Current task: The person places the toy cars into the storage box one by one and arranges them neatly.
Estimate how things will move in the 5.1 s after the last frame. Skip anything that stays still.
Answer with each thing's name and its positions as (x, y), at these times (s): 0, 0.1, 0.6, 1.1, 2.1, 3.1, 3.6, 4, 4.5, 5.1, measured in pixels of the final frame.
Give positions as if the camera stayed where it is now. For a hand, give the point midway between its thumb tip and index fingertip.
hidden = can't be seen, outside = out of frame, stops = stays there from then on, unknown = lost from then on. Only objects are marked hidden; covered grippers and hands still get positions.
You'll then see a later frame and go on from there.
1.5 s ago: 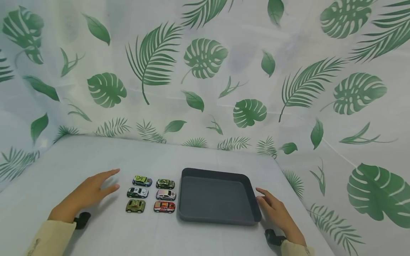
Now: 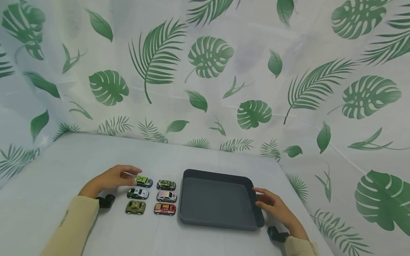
lime green toy race car: (143, 181) (143, 181) (143, 181) (144, 181) (141, 178) (152, 169) (161, 169) (170, 168) (179, 167) (193, 167)
left hand: (146, 178) (146, 178) (148, 180) (149, 181) (148, 178) (159, 170) (168, 169) (176, 168) (186, 167) (200, 167)

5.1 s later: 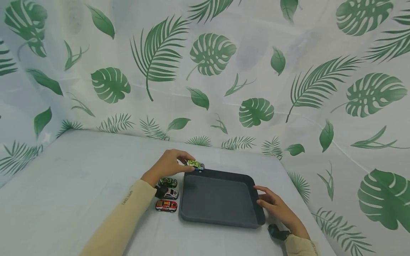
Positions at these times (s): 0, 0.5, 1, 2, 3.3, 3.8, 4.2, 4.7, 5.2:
lime green toy race car: (195, 165) (206, 165) (218, 169) (235, 182) (243, 187) (243, 188) stops
left hand: (201, 165) (212, 164) (225, 168) (241, 181) (249, 186) (250, 187) (248, 189) (248, 186) (253, 180)

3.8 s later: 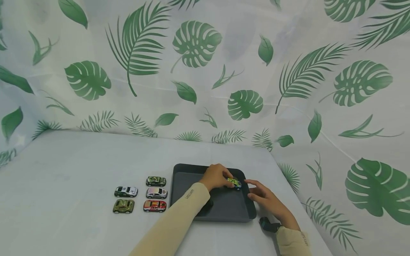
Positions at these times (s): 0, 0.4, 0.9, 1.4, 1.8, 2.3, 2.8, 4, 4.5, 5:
left hand: (240, 182) (239, 184) (239, 181) (243, 175) (243, 173) (237, 172) (227, 173) (183, 173) (157, 175) (139, 172)

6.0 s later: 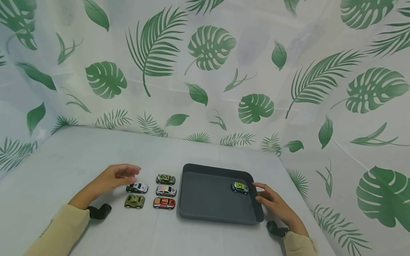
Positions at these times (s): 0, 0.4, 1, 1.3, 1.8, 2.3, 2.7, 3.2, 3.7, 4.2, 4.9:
white and black toy police car: (137, 188) (137, 188) (137, 187) (137, 187) (137, 187) (138, 187) (138, 185) (138, 185) (139, 181) (143, 178) (155, 174)
left hand: (147, 175) (145, 181) (144, 187) (143, 187) (143, 187) (144, 187) (144, 186) (144, 185) (145, 182) (151, 178) (162, 173)

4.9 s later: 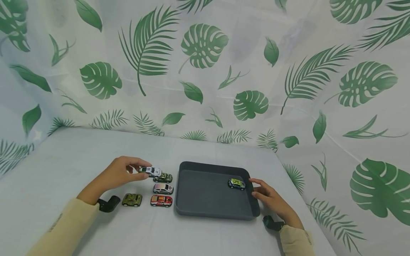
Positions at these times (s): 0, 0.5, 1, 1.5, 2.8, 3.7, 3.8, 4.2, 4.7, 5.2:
white and black toy police car: (150, 171) (160, 168) (170, 165) (180, 165) (203, 166) (218, 169) (220, 170) (226, 174) (232, 180) (236, 188)
left hand: (158, 171) (167, 167) (177, 165) (187, 164) (209, 166) (224, 168) (226, 169) (232, 174) (238, 180) (241, 188)

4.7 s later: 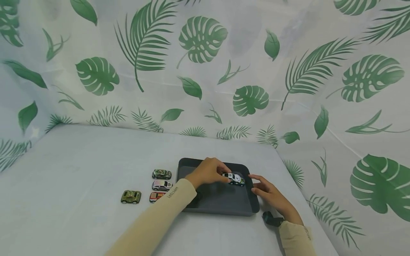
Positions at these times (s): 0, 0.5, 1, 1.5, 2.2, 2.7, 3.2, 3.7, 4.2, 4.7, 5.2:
white and black toy police car: (231, 178) (235, 185) (236, 189) stops
left hand: (237, 177) (240, 185) (241, 189) (243, 191) (245, 190) (244, 189) (241, 182) (237, 182) (234, 185) (224, 187) (204, 184)

